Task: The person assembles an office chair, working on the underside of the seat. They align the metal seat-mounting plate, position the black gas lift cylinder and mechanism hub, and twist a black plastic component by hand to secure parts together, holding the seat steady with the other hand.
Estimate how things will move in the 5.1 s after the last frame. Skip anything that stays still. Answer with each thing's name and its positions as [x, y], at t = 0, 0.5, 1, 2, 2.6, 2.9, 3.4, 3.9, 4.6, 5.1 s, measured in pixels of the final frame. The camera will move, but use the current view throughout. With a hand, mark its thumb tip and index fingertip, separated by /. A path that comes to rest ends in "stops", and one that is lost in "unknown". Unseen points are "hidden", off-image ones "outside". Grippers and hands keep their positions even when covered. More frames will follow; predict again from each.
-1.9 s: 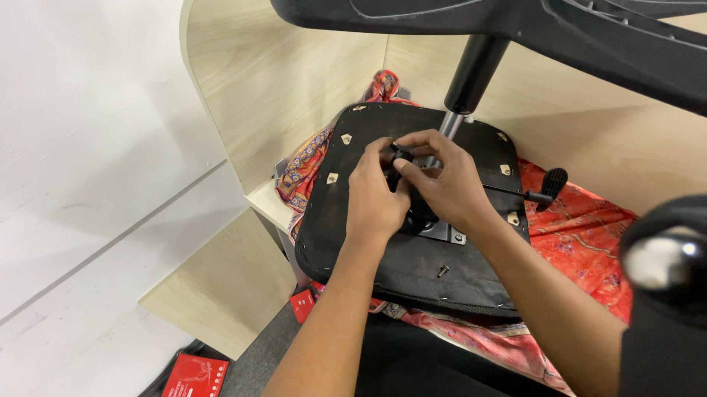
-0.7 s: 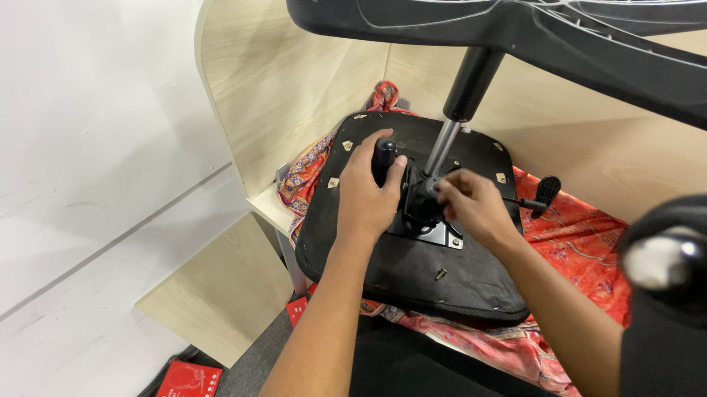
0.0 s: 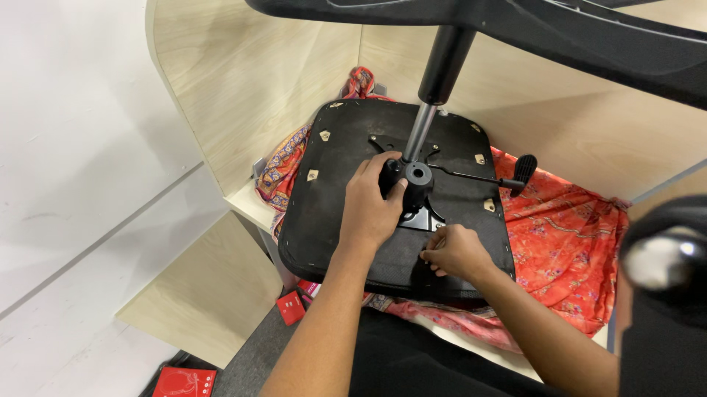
black-handled screwdriver: [389, 180] [390, 178] [390, 177] [386, 178] [450, 187] [495, 190] [542, 166] [551, 163] [545, 160] [537, 161]
small dark screw: [424, 258] [487, 214] [487, 210] [496, 208] hidden hidden hidden hidden hidden hidden
left hand: [404, 184]/[398, 155] [404, 182]/[401, 155] [405, 182]/[400, 155] [401, 182]/[396, 154] [473, 192]/[463, 162] [515, 191]/[508, 165] [524, 176]/[543, 141] [533, 179]/[548, 145] [527, 174]/[549, 138] [544, 159]/[532, 146]
right hand: [422, 255]/[431, 254] [491, 211]/[497, 207] [487, 209]/[494, 203] [506, 213]/[501, 203] [452, 210]/[465, 167] [493, 217]/[513, 170] [538, 181]/[557, 144] [548, 176]/[567, 142] [544, 174]/[560, 138] [545, 167]/[548, 144]

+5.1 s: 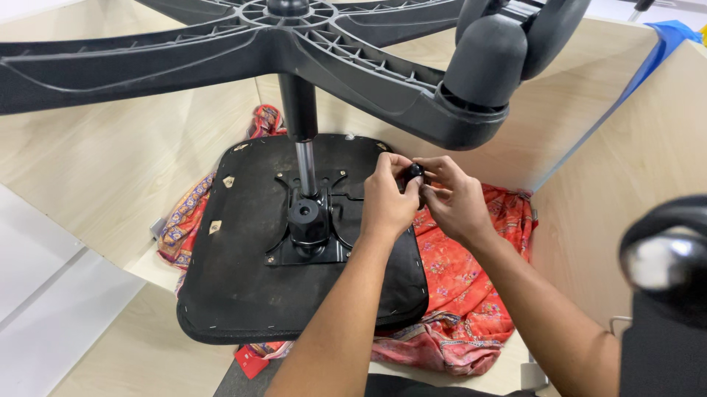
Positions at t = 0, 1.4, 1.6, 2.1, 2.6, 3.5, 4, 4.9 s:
black-handled screwdriver: [413, 180] [421, 184] [415, 181] [408, 183] [425, 184] [432, 179] [423, 180] [422, 186]
left hand: [418, 177]/[407, 165] [437, 184]/[432, 165] [422, 177]/[423, 157] [423, 179]/[416, 161] [442, 185]/[429, 169] [433, 183]/[437, 162] [435, 180]/[427, 165] [438, 185]/[436, 169]
right hand: [421, 185]/[419, 162] [427, 189]/[435, 173] [423, 185]/[427, 164] [414, 188]/[421, 175] [427, 192]/[434, 173] [430, 192]/[436, 166] [426, 189]/[428, 163] [427, 194]/[433, 177]

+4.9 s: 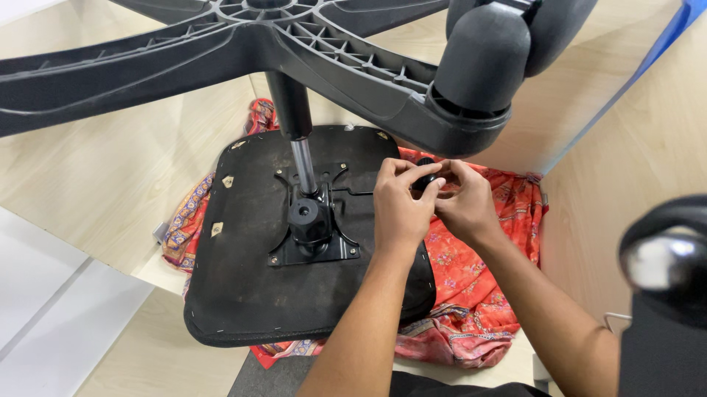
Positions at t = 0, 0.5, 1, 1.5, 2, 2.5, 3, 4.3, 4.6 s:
black-handled screwdriver: [423, 183] [426, 180] [424, 179] [427, 173] stops
left hand: [439, 182]/[436, 165] [445, 181]/[434, 161] [443, 176]/[431, 161] [446, 175]/[429, 159] [441, 169]/[435, 155] stops
right hand: [429, 190]/[434, 173] [431, 189]/[441, 172] [430, 189]/[437, 170] [429, 181]/[435, 161] [432, 182]/[434, 168] [432, 179]/[433, 160] [435, 178]/[437, 159] [428, 176]/[423, 162] [430, 179]/[430, 163]

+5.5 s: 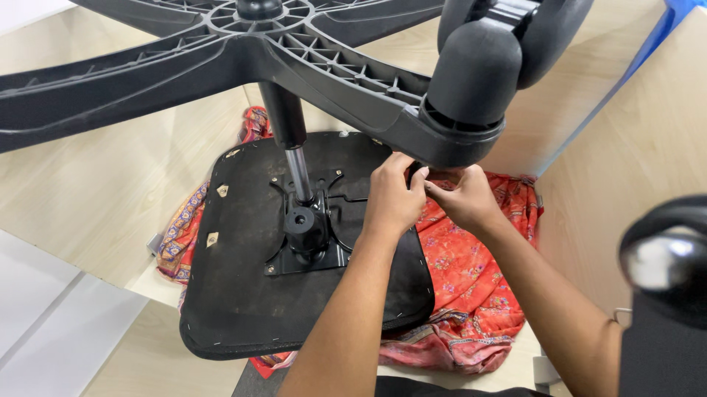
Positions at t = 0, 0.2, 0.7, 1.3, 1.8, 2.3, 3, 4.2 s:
black-handled screwdriver: [413, 172] [416, 174] [421, 175] [416, 173] [424, 181] [426, 183] [419, 179] [412, 178]
left hand: [426, 168]/[425, 154] [434, 173]/[424, 158] [440, 178]/[431, 160] [423, 174]/[421, 161] [437, 180]/[436, 159] [442, 181]/[435, 164] [433, 176]/[428, 159] [430, 179]/[413, 158]
right hand: [420, 180]/[419, 166] [423, 183]/[421, 169] [422, 181]/[420, 161] [419, 185]/[418, 169] [421, 193]/[412, 164] [435, 184]/[427, 174] [425, 186]/[424, 169] [412, 191]/[414, 173]

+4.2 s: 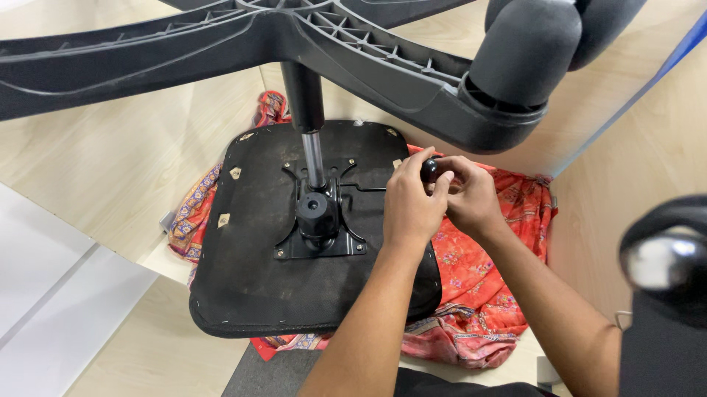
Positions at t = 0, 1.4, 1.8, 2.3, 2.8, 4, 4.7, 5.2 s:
black-handled screwdriver: [429, 172] [440, 170] [421, 180] [378, 210] [368, 235] [360, 215] stops
left hand: [447, 174]/[431, 151] [458, 169]/[445, 150] [436, 183]/[431, 149] [389, 208]/[385, 192] [352, 250]/[352, 236] [332, 217]/[351, 197] [335, 213]/[356, 190] [334, 211]/[358, 192]
right hand: [427, 185]/[430, 167] [439, 181]/[444, 168] [426, 190]/[430, 172] [381, 218]/[386, 199] [364, 223]/[375, 200] [362, 214]/[372, 184] [355, 214]/[366, 185] [356, 215]/[364, 185]

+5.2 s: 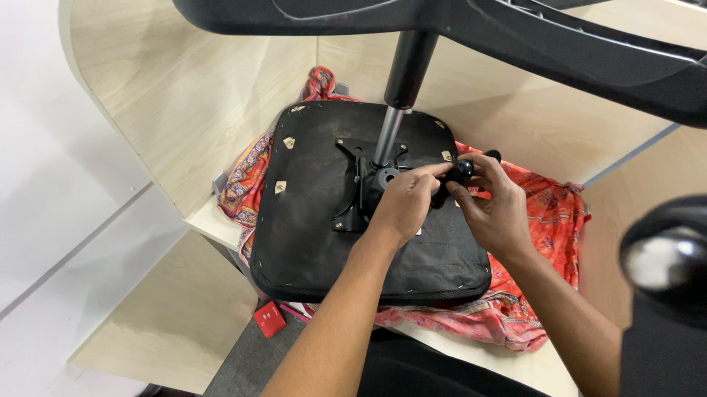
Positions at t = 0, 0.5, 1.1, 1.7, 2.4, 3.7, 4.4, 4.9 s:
black-handled screwdriver: [450, 183] [448, 172] [447, 164] [448, 172] stops
left hand: [430, 179]/[448, 166] [432, 179]/[442, 158] [446, 169]/[447, 139] [456, 174]/[455, 140] [457, 163]/[450, 139] [455, 167]/[444, 136] [457, 177]/[443, 142] [462, 178]/[445, 158]
right hand: [450, 186]/[462, 158] [447, 179]/[451, 148] [452, 177]/[459, 148] [454, 189]/[454, 148] [452, 181]/[462, 148] [453, 183]/[450, 148] [454, 187]/[456, 150] [452, 189]/[457, 148]

